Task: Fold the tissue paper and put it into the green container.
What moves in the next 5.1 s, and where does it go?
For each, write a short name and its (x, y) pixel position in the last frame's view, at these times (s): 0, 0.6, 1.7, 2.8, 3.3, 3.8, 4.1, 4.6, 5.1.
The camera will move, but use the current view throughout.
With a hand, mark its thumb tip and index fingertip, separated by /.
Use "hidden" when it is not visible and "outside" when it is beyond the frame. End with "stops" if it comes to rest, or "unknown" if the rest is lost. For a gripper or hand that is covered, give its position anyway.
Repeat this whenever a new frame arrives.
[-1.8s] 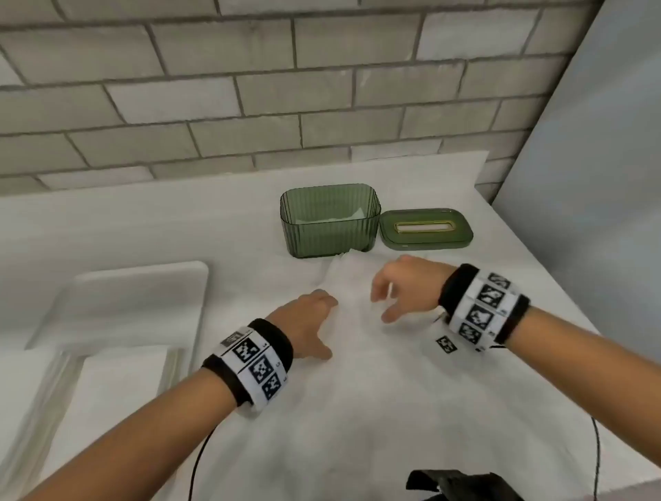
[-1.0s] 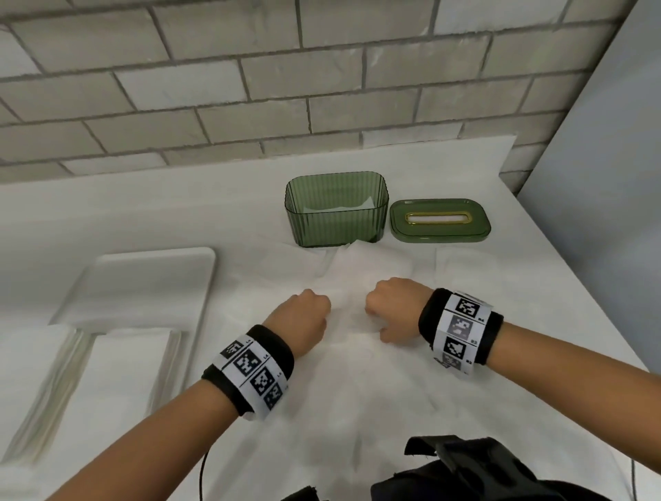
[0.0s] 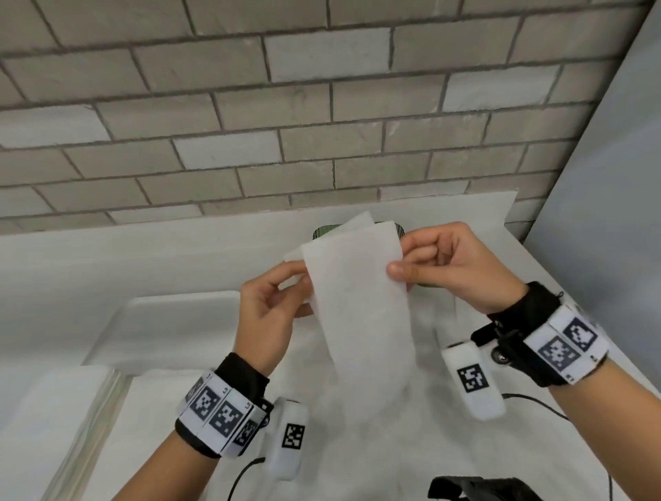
white tissue stack: (359, 305) (347, 288) (287, 308) (347, 327) (344, 312) (334, 312) (349, 328) (341, 331) (285, 360)
left hand: (311, 282)/(328, 270) (317, 277)/(326, 263) (269, 290)/(262, 272) (313, 291)/(306, 271) (322, 285)/(313, 261) (331, 323)/(317, 324) (329, 329)/(327, 325) (347, 332)/(338, 301) (290, 341)/(261, 294)
right hand: (393, 272)/(391, 271) (378, 272)/(380, 273) (367, 370)/(357, 362) (328, 306)/(315, 262) (324, 285)/(320, 229) (358, 285)/(350, 271) (375, 327)/(380, 311) (345, 322)/(334, 309) (392, 476)/(350, 428)

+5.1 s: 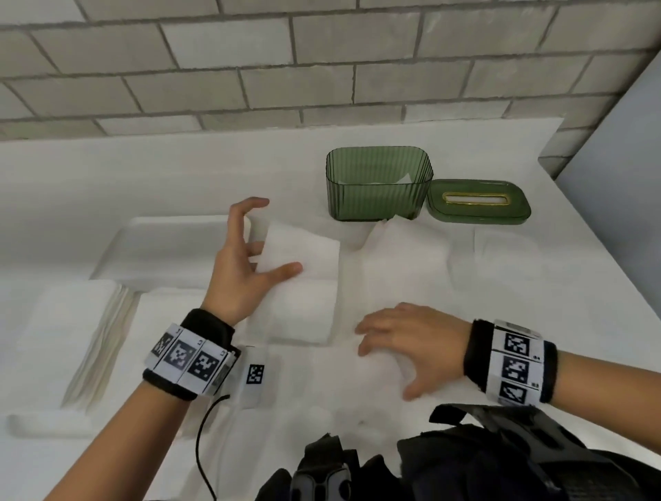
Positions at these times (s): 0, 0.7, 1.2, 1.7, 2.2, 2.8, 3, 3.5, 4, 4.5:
white tissue stack: (296, 284) (286, 297) (285, 291) (286, 273) (342, 265) (361, 260) (359, 261) (279, 253) (275, 267) (265, 258)
left hand: (302, 266)/(271, 214) (288, 286)/(286, 260) (286, 288)/(282, 258) (276, 257)/(290, 247) (328, 223)/(339, 228) (345, 228)/(348, 211) (346, 228)/(350, 212) (259, 221)/(233, 190) (274, 255)/(248, 214) (259, 256)/(259, 225)
right hand: (398, 395)/(358, 351) (394, 385)/(378, 366) (403, 386)/(383, 368) (384, 318)/(384, 317) (366, 222)/(377, 212) (353, 207)/(361, 204) (350, 205)/(359, 206) (372, 311)/(377, 289) (341, 317)/(365, 290) (344, 311)/(343, 296)

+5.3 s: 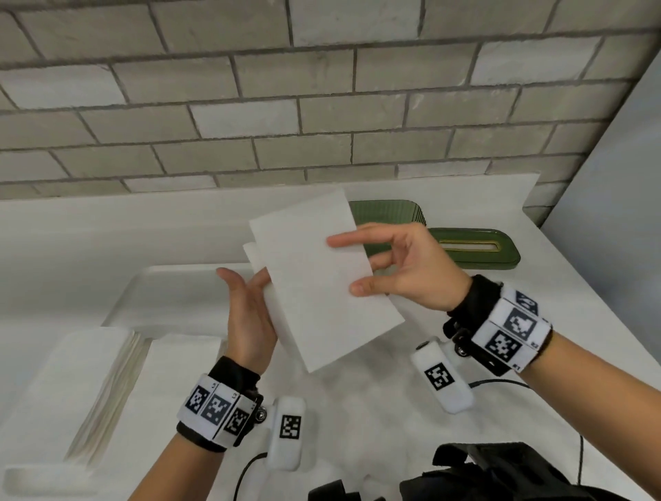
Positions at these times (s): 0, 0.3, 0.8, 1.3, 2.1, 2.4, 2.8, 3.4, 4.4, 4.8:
white tissue stack: (315, 284) (301, 294) (268, 307) (268, 317) (321, 277) (348, 289) (358, 315) (365, 312) (377, 225) (375, 232)
left hand: (221, 262)/(298, 259) (299, 286)/(290, 267) (267, 295)/(188, 239) (270, 307)/(259, 273) (326, 290)/(278, 234) (328, 306)/(318, 287) (348, 331)/(340, 318) (344, 322)/(343, 317) (358, 234)/(353, 227) (356, 234)/(353, 230)
right hand: (351, 289)/(332, 242) (327, 295)/(316, 246) (353, 385)/(362, 322) (356, 318)/(348, 306) (338, 318)/(342, 253) (382, 289)/(385, 279) (383, 335)/(384, 308) (382, 320)/(391, 304) (401, 228)/(397, 226) (396, 231)/(398, 227)

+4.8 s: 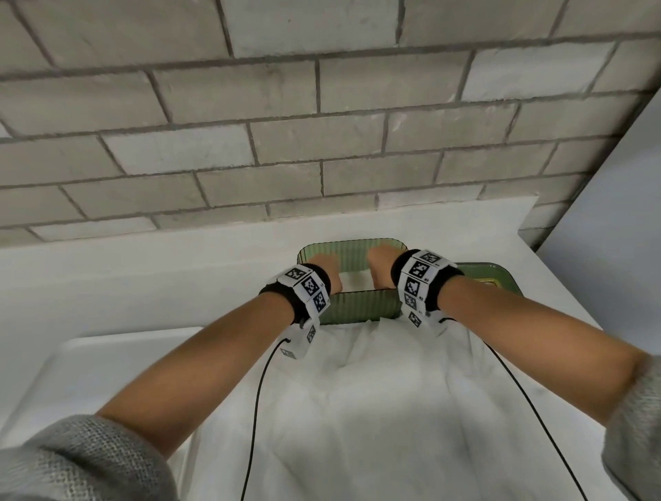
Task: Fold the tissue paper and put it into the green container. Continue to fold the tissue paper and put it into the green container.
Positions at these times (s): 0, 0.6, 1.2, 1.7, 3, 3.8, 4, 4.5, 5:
white tissue stack: (355, 280) (362, 291) (356, 322) stops
white tissue stack: hidden hidden (372, 393) (364, 431) (270, 397) (327, 384) (333, 394) (278, 383) (275, 382)
left hand: (333, 282)/(328, 283) (351, 264)/(344, 287) (360, 419)/(361, 395) (373, 401)/(356, 406) (250, 384)/(259, 348) (301, 372)/(312, 346) (302, 375)/(304, 349) (248, 370)/(258, 355) (248, 374)/(258, 352)
right hand: (381, 276)/(384, 276) (357, 268)/(370, 285) (429, 397)/(423, 360) (374, 391)/(372, 377) (392, 342)/(389, 337) (359, 327)/(369, 326) (358, 327)/(368, 324) (422, 381)/(365, 375) (395, 392)/(395, 388)

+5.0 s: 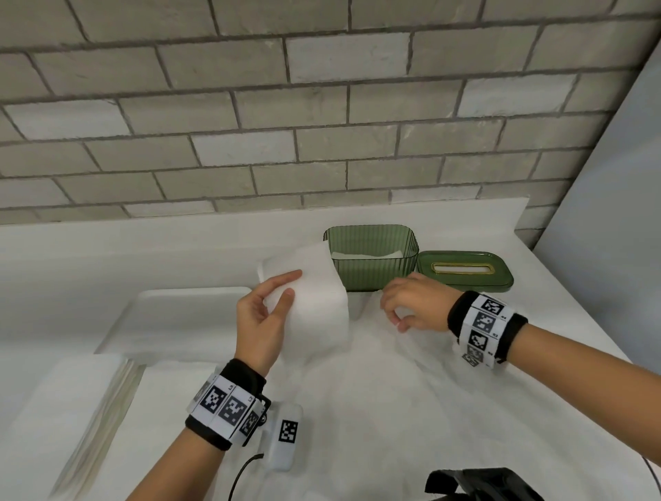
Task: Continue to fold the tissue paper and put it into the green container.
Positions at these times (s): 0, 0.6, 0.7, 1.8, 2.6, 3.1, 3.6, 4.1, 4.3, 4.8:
white tissue stack: (310, 300) (339, 288) (341, 289) (288, 315) (338, 294) (287, 302) (303, 312) (298, 303) (332, 303) (323, 278)
left hand: (292, 291)/(300, 274) (295, 259)/(320, 255) (315, 265)/(323, 258) (272, 302)/(264, 271) (325, 291)/(314, 260) (281, 295)/(239, 243) (289, 296)/(284, 269) (263, 260)/(289, 258) (256, 245)/(311, 249) (319, 284)/(259, 239)
right hand: (398, 331)/(398, 326) (358, 247)/(365, 226) (355, 250)/(361, 229) (381, 330)/(373, 308) (344, 259)/(342, 238) (400, 379)/(384, 334) (379, 346)/(383, 336) (363, 262)/(352, 254) (361, 245)/(348, 229) (346, 320)/(345, 256)

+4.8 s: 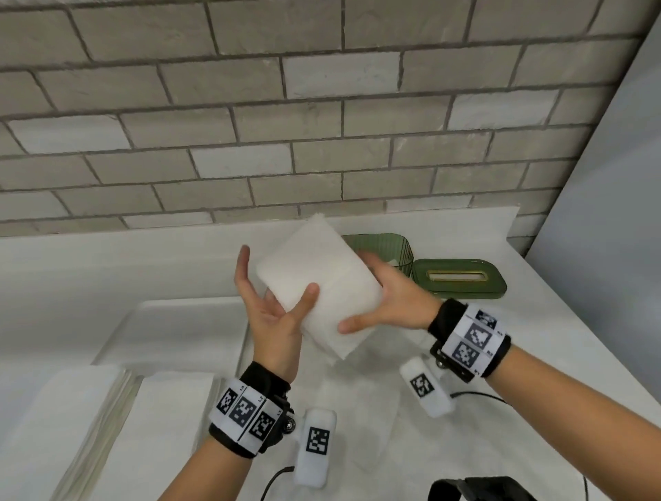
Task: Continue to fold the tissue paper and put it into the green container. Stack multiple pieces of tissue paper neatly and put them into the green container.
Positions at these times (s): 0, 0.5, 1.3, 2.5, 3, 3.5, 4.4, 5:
white tissue stack: (320, 286) (358, 325) (357, 326) (368, 264) (367, 270) stops
white tissue stack: hidden hidden hidden hidden hidden (372, 384) (334, 348) (302, 338)
white tissue sheet: hidden hidden hidden hidden hidden (404, 338) (389, 271) hidden
left hand: (316, 292)/(258, 249) (338, 342)/(337, 325) (346, 339)/(335, 330) (347, 263)/(340, 266) (360, 248)/(352, 265) (364, 422)/(386, 374) (313, 314)/(329, 307) (292, 328)/(286, 303)
right hand: (343, 327)/(341, 265) (381, 343)/(378, 316) (374, 338)/(373, 316) (389, 263)/(393, 260) (371, 232)/(381, 257) (413, 362)/(415, 346) (410, 283)/(412, 238) (342, 342)/(343, 312)

